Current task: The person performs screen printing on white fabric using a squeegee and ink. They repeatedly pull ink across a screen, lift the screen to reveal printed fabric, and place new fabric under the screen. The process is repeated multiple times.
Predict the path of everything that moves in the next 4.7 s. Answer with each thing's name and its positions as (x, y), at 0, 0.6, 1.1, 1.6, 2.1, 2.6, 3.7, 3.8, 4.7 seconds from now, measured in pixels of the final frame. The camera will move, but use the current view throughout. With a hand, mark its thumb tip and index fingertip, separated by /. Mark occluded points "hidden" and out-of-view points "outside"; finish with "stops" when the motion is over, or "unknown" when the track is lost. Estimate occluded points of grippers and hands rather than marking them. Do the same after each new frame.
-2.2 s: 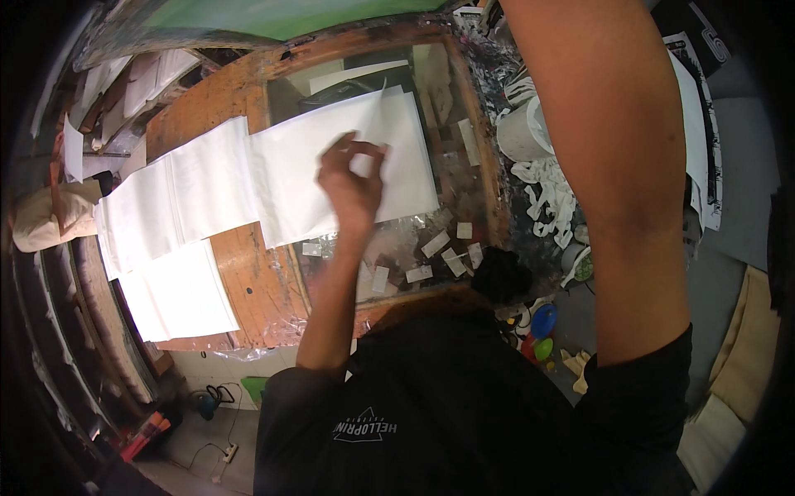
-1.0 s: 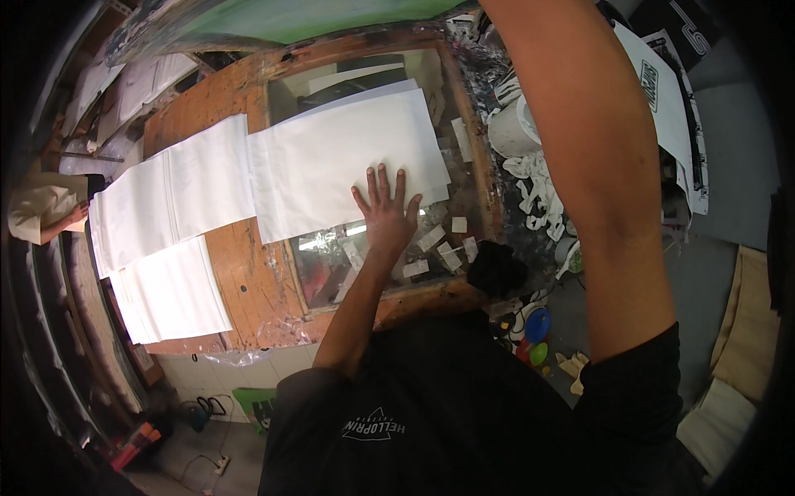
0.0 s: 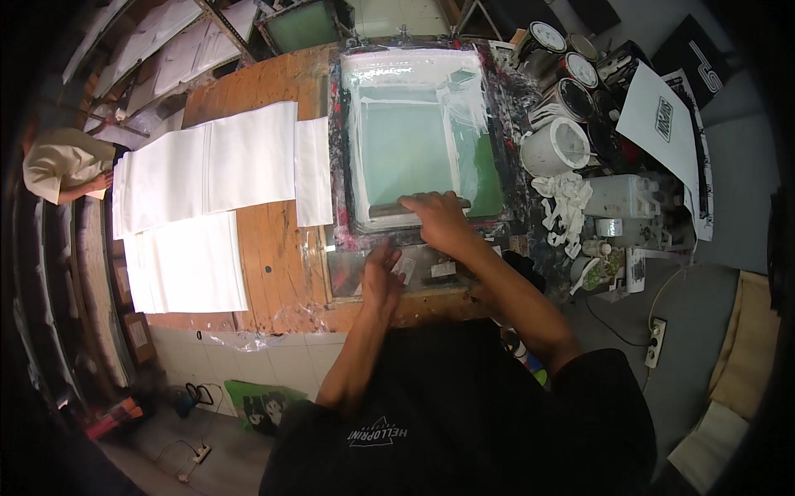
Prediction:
screen printing frame with green mesh: (420, 146) (420, 143) (420, 137) (391, 70) (435, 16) (408, 18) (369, 13) (366, 13) (418, 138)
wooden squeegee: (419, 207) (406, 163) (422, 207) (389, 42) hidden hidden hidden hidden (421, 142)
white fabric sheet: (314, 171) (314, 171) (314, 171) (314, 171) (371, 153) (196, 57) (196, 57) (196, 57) hidden
white fabric sheet: hidden hidden hidden hidden (456, 117) (393, 159) (396, 161) (394, 164) (315, 170)
left hand: (380, 244)/(387, 240) (386, 255)/(384, 256) (383, 257)/(382, 254) (340, 145)/(345, 142) (303, 155)/(300, 149) (486, 190)/(470, 181) (439, 213)/(430, 185) (439, 213)/(429, 186) (385, 248)/(392, 245)
right hand: (425, 218)/(406, 202) (411, 171)/(393, 156) (433, 216)/(411, 195) (407, 56)/(429, 46) outside outside unknown

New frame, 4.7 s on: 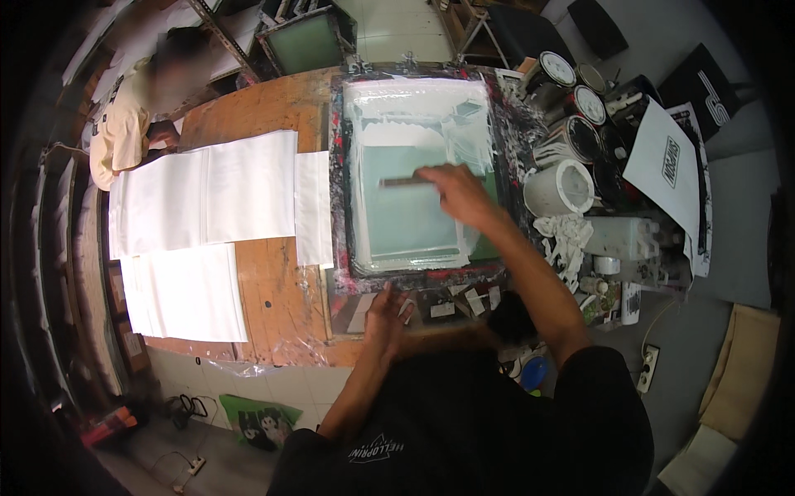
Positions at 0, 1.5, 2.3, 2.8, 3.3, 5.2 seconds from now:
screen printing frame with green mesh: (422, 177) (424, 175) (381, 130) (442, 51) (408, 75) hidden
wooden squeegee: (425, 181) (408, 141) (398, 113) hidden hidden hidden
white fabric sheet: (314, 208) (314, 208) (375, 220) (365, 192) (204, 245) hidden
white fabric sheet: hidden hidden hidden hidden (415, 232) (394, 198)
left hand: (385, 287)/(392, 282) (386, 289)/(391, 286) (337, 204)/(339, 201) (257, 197)/(247, 189) (495, 321)/(498, 306) (449, 238)/(434, 210)
right hand: (441, 191)/(419, 174) (414, 151)/(396, 136) (431, 125)/(448, 119) outside outside unknown

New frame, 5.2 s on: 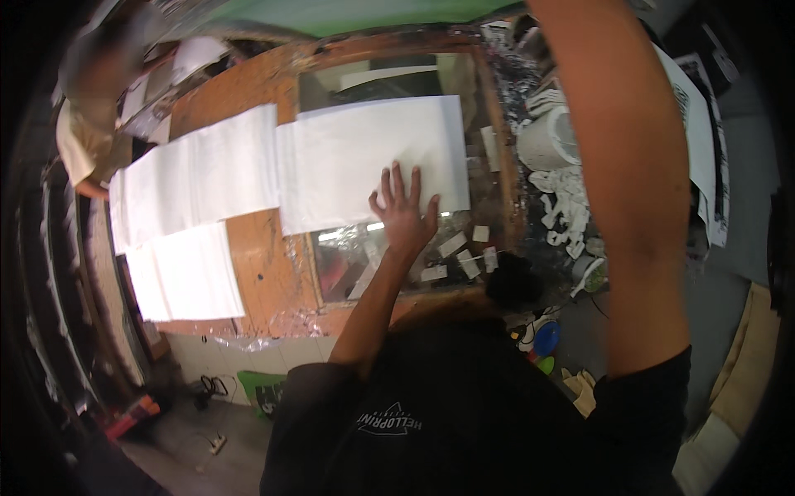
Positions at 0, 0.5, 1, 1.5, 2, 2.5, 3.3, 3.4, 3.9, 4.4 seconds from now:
screen printing frame with green mesh: hidden hidden (351, 22) (373, 87) (403, 139) (405, 138) (348, 89) (314, 67) (348, 3) (329, 32)
wooden squeegee: hidden hidden hidden hidden (407, 227) (389, 120) (353, 97) (318, 44) hidden hidden
white fabric sheet: (373, 161) (370, 166) (373, 165) (298, 177) (298, 177) (298, 177) (298, 177) (363, 169) (238, 176) (171, 239)
left hand: (437, 198)/(419, 170) (444, 202)/(419, 167) (440, 205)/(415, 169) (402, 212)/(362, 175) (365, 249)/(375, 242) (371, 258)/(374, 255) (325, 171)/(328, 169) (315, 173)/(311, 169) (196, 186)/(181, 186) (498, 301)/(502, 288)

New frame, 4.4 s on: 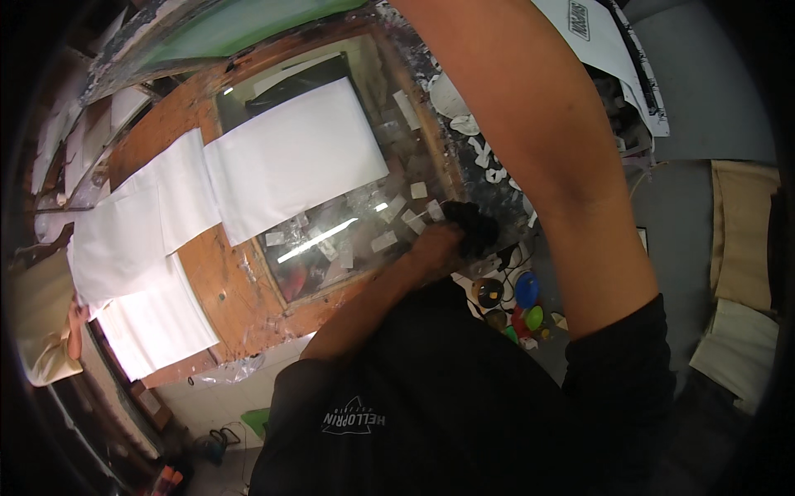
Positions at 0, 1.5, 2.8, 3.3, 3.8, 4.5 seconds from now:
screen printing frame with green mesh: (224, 31) (226, 22) (325, 123) (327, 124) (322, 121) (218, 36)
wooden squeegee: hidden hidden (342, 203) (311, 141) (336, 192) hidden
white fabric sheet: (298, 159) (299, 157) (230, 190) (230, 190) (230, 190) (288, 156)
left hand: (459, 255)/(459, 241) (365, 192)/(350, 169) (320, 241)/(328, 233) (320, 246)/(326, 241) (318, 248)/(321, 244) (261, 185)/(258, 184)

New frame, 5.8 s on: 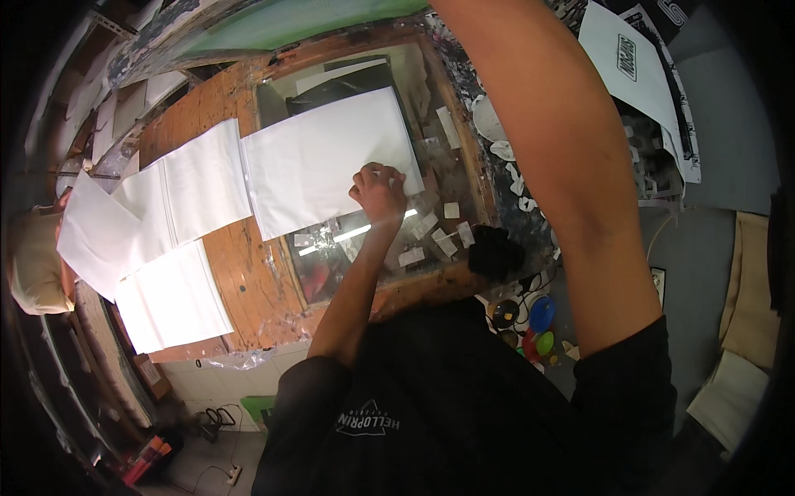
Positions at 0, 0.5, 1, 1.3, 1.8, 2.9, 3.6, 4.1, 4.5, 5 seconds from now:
screen printing frame with green mesh: (286, 25) (278, 20) (270, 16) (313, 2) (359, 133) (359, 126) (265, 24) (296, 16) (291, 25) (273, 12)
white fabric sheet: (329, 161) (334, 162) (337, 163) (341, 156) (262, 186) (262, 186) (316, 156) (108, 109) stops
left hand: (400, 176)/(394, 174) (396, 189)/(381, 165) (401, 197)/(388, 172) (409, 190)/(392, 164) (337, 243)/(347, 237) (349, 257)/(344, 254) (293, 176)/(291, 174) (268, 180)/(258, 176) (402, 172)/(393, 176) (404, 180)/(386, 158)

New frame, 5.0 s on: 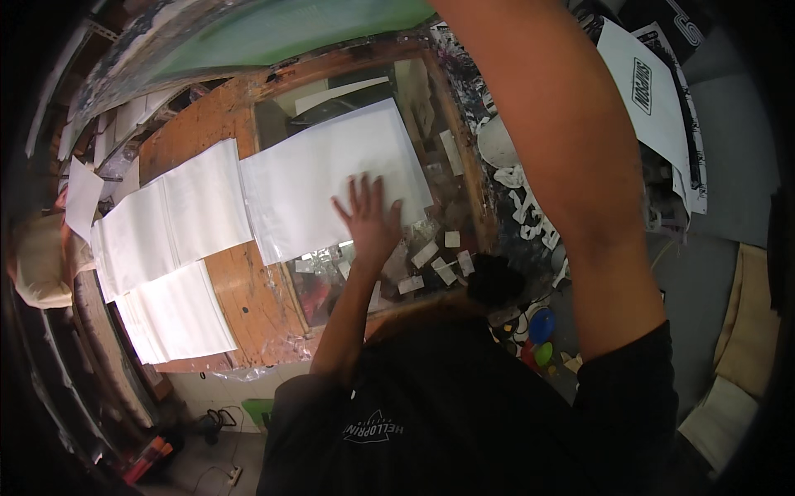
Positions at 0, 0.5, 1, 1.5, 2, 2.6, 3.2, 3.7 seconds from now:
screen printing frame with green mesh: (261, 35) (302, 72) (352, 122) (358, 152) (359, 157) (362, 154) (342, 154) (266, 62)
wooden squeegee: hidden hidden (303, 174) (339, 118) (375, 240) (343, 123) (349, 225) hidden
white fabric sheet: (333, 180) (336, 186) (262, 208) (262, 208) (262, 208) (262, 208) (262, 208) (334, 186)
left hand: (404, 204)/(386, 181) (402, 220)/(383, 193) (376, 249)/(342, 216) (349, 272)/(359, 266) (348, 272)/(357, 261) (348, 277)/(355, 270) (328, 280)/(324, 275) (292, 209)/(290, 206)

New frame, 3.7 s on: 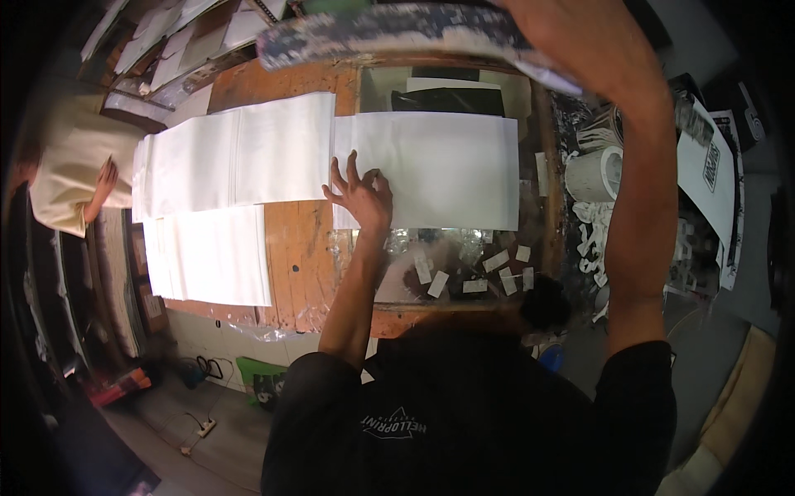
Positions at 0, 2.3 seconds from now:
screen printing frame with green mesh: (416, 30) (451, 8)
left hand: (376, 181)/(374, 177) (477, 225)/(471, 198)
right hand: outside/(514, 23) outside

